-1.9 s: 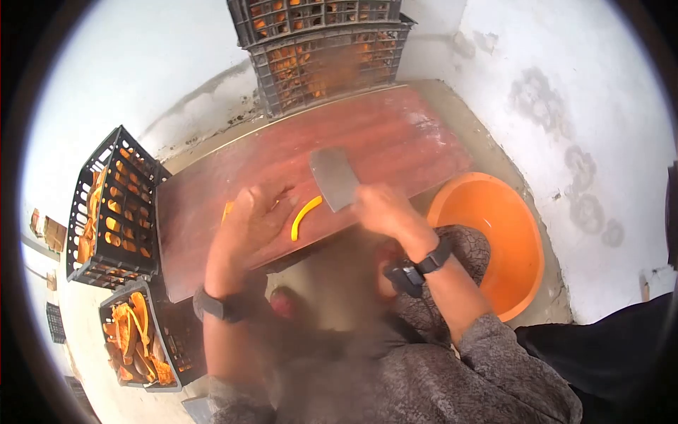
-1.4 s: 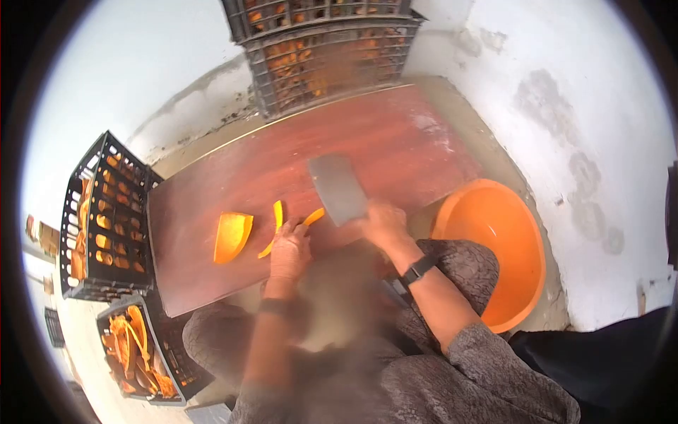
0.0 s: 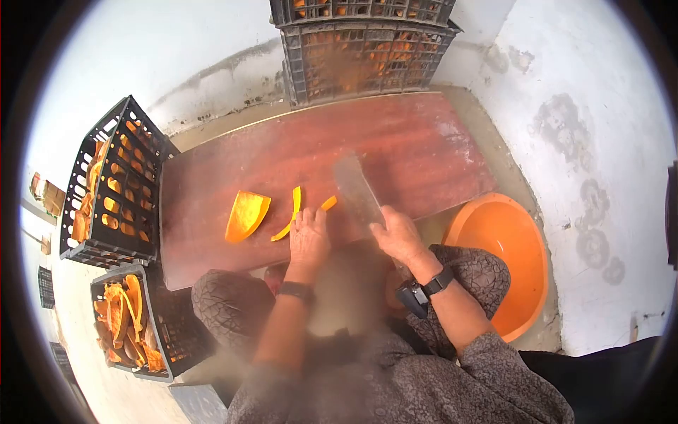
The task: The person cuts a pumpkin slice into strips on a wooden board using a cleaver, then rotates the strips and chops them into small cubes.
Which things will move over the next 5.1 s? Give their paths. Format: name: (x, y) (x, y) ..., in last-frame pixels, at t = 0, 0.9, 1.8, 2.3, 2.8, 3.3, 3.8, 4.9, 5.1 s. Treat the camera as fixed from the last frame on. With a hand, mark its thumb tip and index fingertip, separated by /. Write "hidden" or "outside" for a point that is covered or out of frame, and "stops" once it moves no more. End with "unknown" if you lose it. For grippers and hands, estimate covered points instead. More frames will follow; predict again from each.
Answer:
steel cleaver: (357, 189) (344, 189) (340, 190) (341, 195) (343, 194) (332, 184) (335, 181) stops
left hand: (320, 228)/(322, 213) (316, 227)/(322, 210) (323, 218)/(324, 210) (323, 217)/(327, 206) (324, 215)/(328, 208) (324, 214)/(327, 208) (326, 210)/(326, 206) (329, 213)/(330, 208) (327, 216)/(329, 209)
right hand: (373, 223)/(381, 219) (369, 228)/(372, 221) (368, 228)/(372, 227) (369, 233)/(377, 231) (373, 229)/(378, 229) (358, 220)/(364, 219) (362, 218)/(372, 218) (359, 217)/(363, 215) (365, 214)/(368, 215)

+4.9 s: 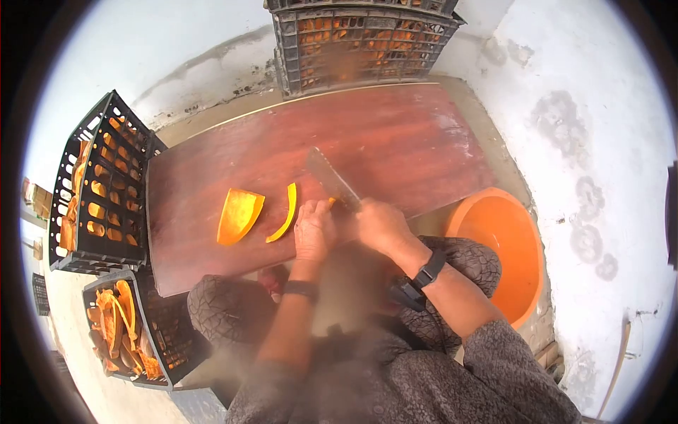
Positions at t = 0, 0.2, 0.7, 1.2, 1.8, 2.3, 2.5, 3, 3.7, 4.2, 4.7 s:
steel cleaver: (333, 178) (335, 174) (337, 194) (328, 192) (336, 189) (336, 195) (331, 194) (334, 183) (334, 202) (331, 184) (334, 199)
right hand: (360, 216)/(364, 214) (367, 214)/(370, 215) (374, 231)/(377, 230) (366, 231)/(366, 227) (371, 227)/(374, 227) (374, 235)/(374, 232) (368, 234)/(366, 231) (367, 222)/(371, 222) (369, 239)/(374, 236) (361, 221)/(364, 220) (365, 237)/(373, 237)

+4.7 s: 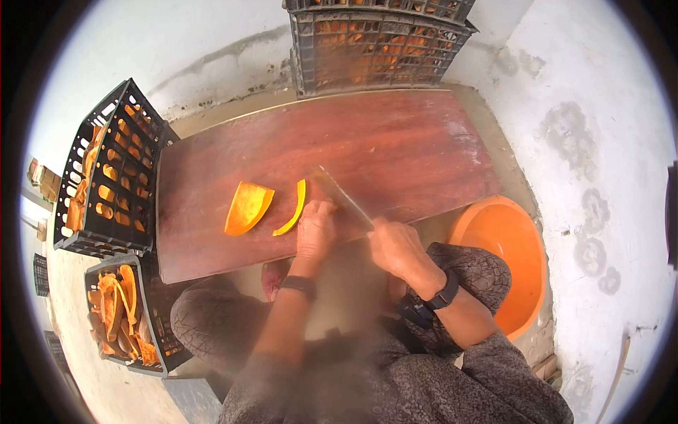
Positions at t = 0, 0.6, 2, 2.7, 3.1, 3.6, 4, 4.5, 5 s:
curved pumpkin strip: (298, 211) (298, 211) (298, 211) (298, 211) (293, 210) (305, 221) (307, 224) (307, 229) (317, 220)
left hand: (329, 211)/(331, 208) (325, 217)/(331, 210) (316, 213)/(317, 203) (315, 208)/(314, 200) (301, 204)/(294, 188) (319, 215)/(320, 201) (322, 219)/(318, 207) (320, 218)/(314, 213) (325, 216)/(324, 215)
right hand: (371, 235)/(379, 235) (363, 225)/(368, 224) (368, 224)/(377, 222) (378, 233)/(388, 233) (369, 243)/(379, 241) (376, 236)/(387, 236) (372, 234)/(382, 234) stops

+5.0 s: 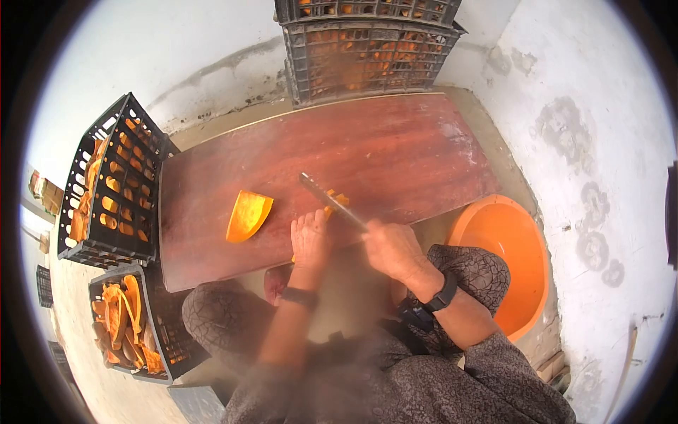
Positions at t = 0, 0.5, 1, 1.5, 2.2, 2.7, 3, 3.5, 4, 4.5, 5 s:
steel cleaver: (332, 200) (329, 207) (326, 208) (329, 193) (329, 204) (324, 194) (325, 193) (330, 212) (319, 199) (336, 192) (324, 213)
left hand: (323, 222)/(322, 221) (318, 228)/(320, 220) (312, 236)/(315, 226) (314, 235)/(319, 225) (316, 233)/(321, 223) (316, 232)/(321, 222) (315, 231)/(320, 222) (317, 237)/(319, 222) (317, 234)/(322, 219) stops
right hand: (365, 236)/(374, 236) (370, 240)/(373, 239) (370, 241)/(370, 239) (366, 234)/(365, 230) (368, 242)/(369, 241) (360, 234)/(360, 229) (360, 231)/(361, 228) (365, 246)/(372, 245) (357, 237)/(355, 235) (367, 231)/(371, 230) (366, 251)/(365, 248)

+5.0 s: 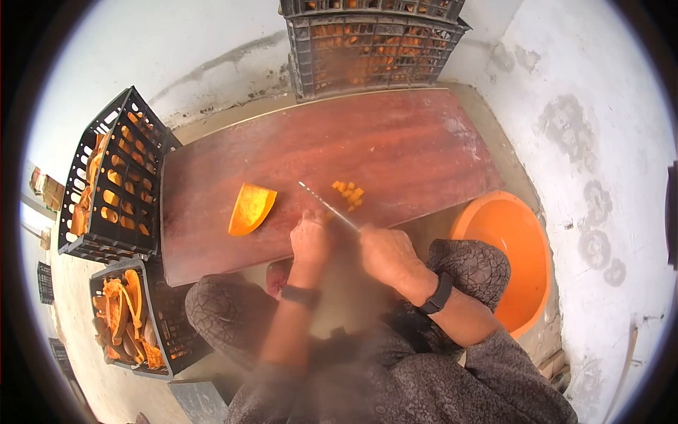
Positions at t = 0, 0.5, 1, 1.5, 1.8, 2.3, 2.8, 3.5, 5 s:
steel cleaver: (328, 206) (325, 201) (333, 190) (332, 203) (321, 195) (336, 188) (332, 203) (334, 183) (333, 203)
right hand: (370, 244)/(370, 242) (364, 239)/(363, 237) (363, 228)/(369, 227) (367, 240)/(373, 238) (359, 233)/(358, 229) (365, 227)/(374, 227) (369, 242)/(372, 240) (364, 223)/(368, 222) (368, 239)/(373, 238)

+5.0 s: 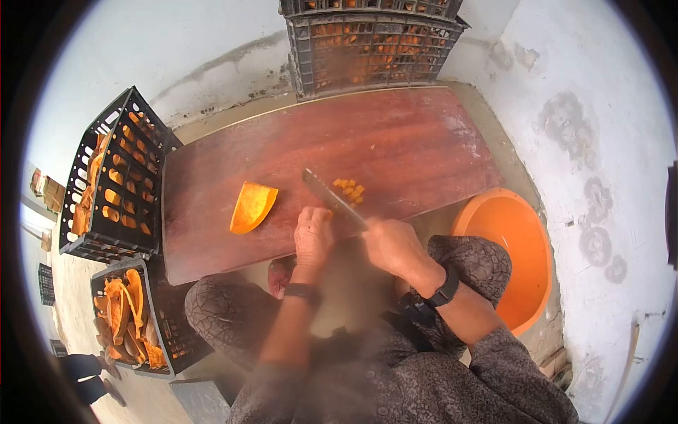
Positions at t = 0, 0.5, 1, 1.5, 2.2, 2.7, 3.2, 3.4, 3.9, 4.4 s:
steel cleaver: (334, 199) (324, 203) (330, 188) (332, 207) (329, 191) (329, 208) (324, 210) (321, 207) (343, 180) (402, 203)
left hand: (326, 219)/(326, 214) (324, 220)/(325, 217) (323, 225)/(327, 219) (324, 220)/(325, 219) (323, 225)/(326, 221) (322, 224)/(323, 222) (319, 227)/(323, 223) (320, 227)/(323, 221) (327, 224)/(323, 217) (345, 211)/(327, 184)
right hand: (368, 234)/(374, 234) (365, 241)/(364, 237) (362, 226)/(367, 225) (366, 242)/(373, 239) (359, 227)/(362, 227) (361, 242)/(370, 241) (364, 246)/(364, 243) (361, 244)/(361, 241) (366, 224)/(369, 229) (408, 231)/(404, 235)

